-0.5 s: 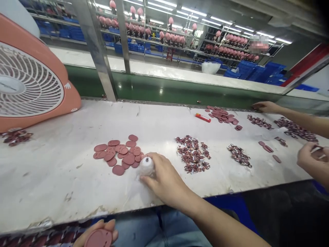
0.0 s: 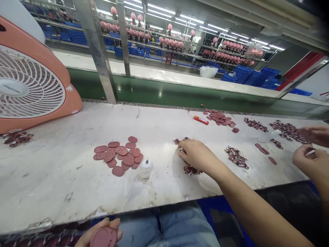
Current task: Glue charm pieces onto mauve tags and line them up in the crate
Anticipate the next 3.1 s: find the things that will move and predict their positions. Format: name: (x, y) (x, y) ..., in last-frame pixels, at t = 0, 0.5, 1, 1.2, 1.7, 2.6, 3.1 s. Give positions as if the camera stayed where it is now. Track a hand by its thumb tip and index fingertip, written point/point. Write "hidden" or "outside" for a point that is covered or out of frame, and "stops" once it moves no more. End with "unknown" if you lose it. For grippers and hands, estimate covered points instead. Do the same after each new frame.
small dark red figure charm: hidden (170, 202) outside outside outside outside outside
right hand: (175, 150)/(176, 147) (171, 208)/(168, 203) outside outside outside outside outside

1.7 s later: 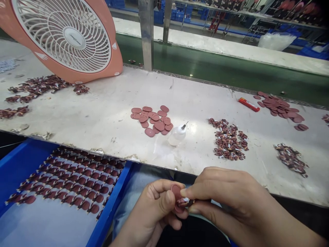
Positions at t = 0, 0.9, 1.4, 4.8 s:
mauve oval tag: (177, 196) (175, 197) (174, 194) (37, 210)
small dark red figure charm: (185, 202) (182, 207) (181, 203) (22, 219)
left hand: (176, 188)/(182, 192) (175, 196)/(179, 196) (174, 193)/(181, 193) (31, 211)/(26, 212)
right hand: (189, 203)/(187, 212) (187, 208)/(175, 211) (187, 207)/(177, 211) unknown

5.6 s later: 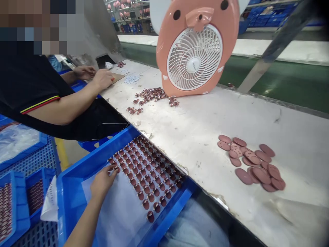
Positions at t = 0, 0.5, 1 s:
mauve oval tag: (116, 169) (124, 172) (124, 172)
small dark red figure charm: (111, 171) (121, 169) (121, 169)
left hand: (116, 169)/(113, 168) (225, 182)/(232, 173) (247, 229)/(271, 239)

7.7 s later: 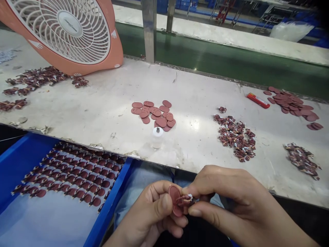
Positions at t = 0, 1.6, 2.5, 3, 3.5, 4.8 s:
mauve oval tag: (175, 200) (176, 211) (175, 215) (169, 202) (159, 196) (38, 207)
small dark red figure charm: (186, 200) (188, 234) (187, 238) (178, 208) (164, 200) (23, 217)
left hand: (172, 195)/(177, 202) (176, 223)/(180, 206) (177, 227)/(181, 209) (163, 203)/(174, 199) (155, 188)/(168, 194) (33, 210)/(30, 214)

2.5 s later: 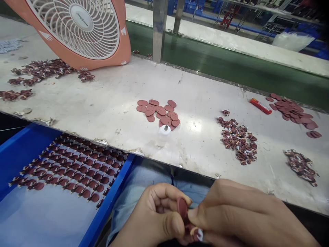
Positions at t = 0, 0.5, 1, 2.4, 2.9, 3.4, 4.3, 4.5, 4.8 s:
mauve oval tag: (182, 211) (176, 198) (164, 193) (36, 199) (42, 196) hidden hidden hidden hidden
small dark red figure charm: (195, 233) (184, 205) (171, 196) (20, 209) (29, 202) hidden hidden hidden hidden
small dark red figure charm: hidden hidden hidden (150, 60) (150, 60) (150, 60) (207, 66) (225, 91) (233, 99)
left hand: (186, 222)/(187, 206) (171, 199)/(179, 196) (161, 185)/(173, 191) (31, 202)/(27, 206) (40, 196)/(33, 198) (75, 153)/(66, 144) (146, 113)/(144, 108) stops

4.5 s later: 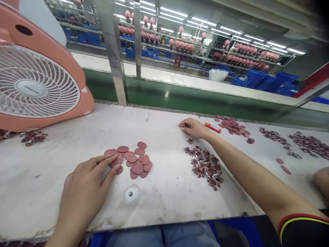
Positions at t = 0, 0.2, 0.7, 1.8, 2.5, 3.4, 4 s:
clear glue bottle with needle tip: (132, 196) (132, 196) (132, 196) (132, 196) (200, 207) (209, 212) outside
small dark red figure charm: (186, 126) (192, 136) (197, 141) stops
mauve oval tag: hidden hidden (114, 165) outside hidden hidden hidden
bunch of mauve oval tags: (132, 160) (132, 160) (132, 160) (132, 160) (128, 162) (123, 192) (123, 192)
left hand: (117, 165)/(116, 159) (117, 166)/(116, 161) (116, 167)/(116, 162) outside (149, 189)/(148, 184) (122, 179)/(123, 183) outside/(156, 236)
right hand: (180, 127)/(180, 123) (190, 148)/(186, 142) (201, 180)/(190, 168) (136, 221)/(141, 188) (194, 219)/(192, 200) (206, 225)/(195, 205) outside

